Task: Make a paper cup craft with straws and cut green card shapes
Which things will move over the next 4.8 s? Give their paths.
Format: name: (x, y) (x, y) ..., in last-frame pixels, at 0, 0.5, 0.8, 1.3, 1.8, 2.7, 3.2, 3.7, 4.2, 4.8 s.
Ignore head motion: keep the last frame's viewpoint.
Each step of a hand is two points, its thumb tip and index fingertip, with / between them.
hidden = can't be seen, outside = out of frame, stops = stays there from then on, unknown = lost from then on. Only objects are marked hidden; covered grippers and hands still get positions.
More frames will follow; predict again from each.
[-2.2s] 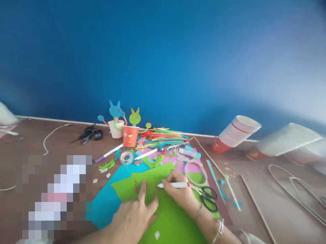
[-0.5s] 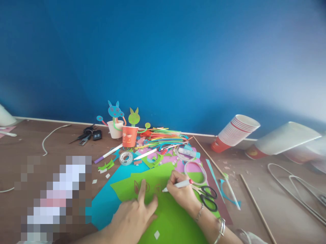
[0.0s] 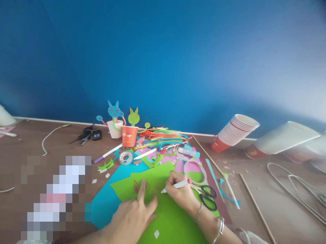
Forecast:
white marker with red ends: (177, 186) (178, 184) (196, 168) (169, 166) (181, 183) (188, 188) (174, 165) (166, 175) stops
green card with red drawings: (148, 184) (148, 184) (148, 184) (148, 184) (148, 184) (148, 184) (148, 184) (148, 184) (158, 191) (149, 167)
black-handled scissors: (203, 194) (203, 194) (203, 194) (203, 194) (203, 194) (203, 194) (203, 194) (200, 191) (212, 186) (183, 162)
left hand: (149, 214)/(155, 197) (148, 213)/(155, 197) (148, 210)/(154, 195) (147, 181)/(152, 181) (162, 158)/(160, 158) (157, 157)/(155, 163) (151, 151)/(151, 155) (157, 170)/(160, 166) (160, 179)/(155, 175) (153, 156)/(151, 152)
right hand: (168, 185)/(173, 189) (166, 178)/(172, 184) (180, 157)/(176, 162) (165, 155)/(158, 154) (159, 161)/(157, 153) (166, 162)/(166, 169) (181, 172)/(179, 168) (217, 203)/(202, 188) (210, 193)/(202, 177) (173, 161)/(178, 157)

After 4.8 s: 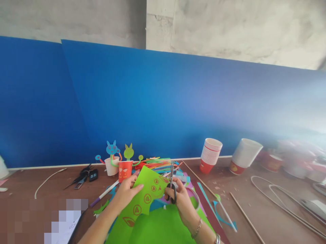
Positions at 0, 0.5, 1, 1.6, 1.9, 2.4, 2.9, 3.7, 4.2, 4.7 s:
green card with red drawings: (144, 197) (147, 185) (127, 191) (97, 200) (98, 195) (140, 212) (144, 210) (143, 212) (131, 213) (131, 213)
black-handled scissors: (172, 186) (181, 183) (167, 201) (167, 201) (170, 201) (177, 221) (174, 227) stops
red paper cup: hidden hidden hidden hidden hidden hidden (209, 145) (214, 135) (153, 205) (142, 197)
left hand: (147, 185)/(145, 182) (175, 225)/(169, 232) unknown
right hand: (164, 187)/(169, 183) (174, 182)/(179, 181) (157, 203)/(162, 197) (159, 195)/(163, 196) (167, 207)/(168, 201) (172, 222)/(169, 207) (216, 148)/(211, 148) (220, 135)/(219, 137) (160, 190)/(157, 192) (177, 177)/(172, 180)

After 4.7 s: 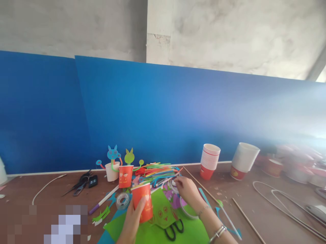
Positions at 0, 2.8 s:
red paper cup: (142, 202) (124, 190)
left hand: (145, 196)/(144, 192) (121, 188)/(132, 193)
right hand: (178, 182)/(173, 185) (141, 214)/(136, 213)

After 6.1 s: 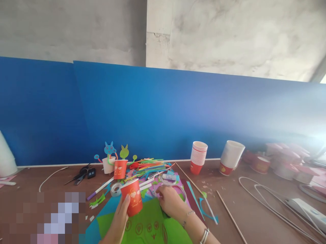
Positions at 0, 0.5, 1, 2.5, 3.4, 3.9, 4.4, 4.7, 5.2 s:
black-handled scissors: (166, 211) (161, 204) (164, 195) hidden (158, 209) stops
right hand: (163, 197)/(155, 193) (167, 213)/(157, 195) (170, 197)/(165, 180) unknown

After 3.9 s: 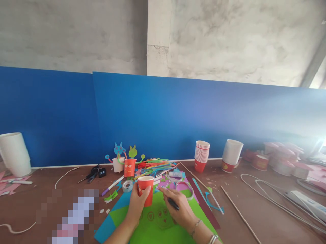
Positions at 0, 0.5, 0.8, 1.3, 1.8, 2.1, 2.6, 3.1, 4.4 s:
black-handled scissors: (170, 200) (169, 200) (169, 199) (169, 200) (166, 200) (165, 199) (166, 199) (163, 201) (163, 200)
left hand: (151, 185)/(146, 181) (150, 186)/(144, 179) (150, 186)/(144, 180) (150, 186)/(144, 180) (152, 187)/(143, 180) (151, 188)/(142, 177) (149, 187)/(147, 179) (146, 185)/(147, 186) (147, 186)/(147, 189)
right hand: (166, 197)/(158, 190) (166, 197)/(158, 190) (166, 198)/(158, 190) (166, 197)/(158, 190) (170, 203)/(158, 190) (169, 203)/(158, 190) (170, 204)/(158, 189) (166, 202)/(157, 189) (163, 203)/(155, 193)

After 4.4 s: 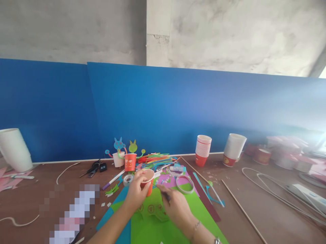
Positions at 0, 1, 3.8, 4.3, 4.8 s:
black-handled scissors: (164, 194) (161, 203) (164, 199) stops
red paper cup: (147, 182) (148, 182) hidden (135, 174) (136, 173)
thin wooden stick: (197, 173) (197, 173) (165, 167) (160, 177) (161, 178)
right hand: (164, 197)/(156, 188) (167, 196)/(155, 183) (177, 172)/(174, 174) (173, 181)/(168, 183) (171, 182)/(168, 187)

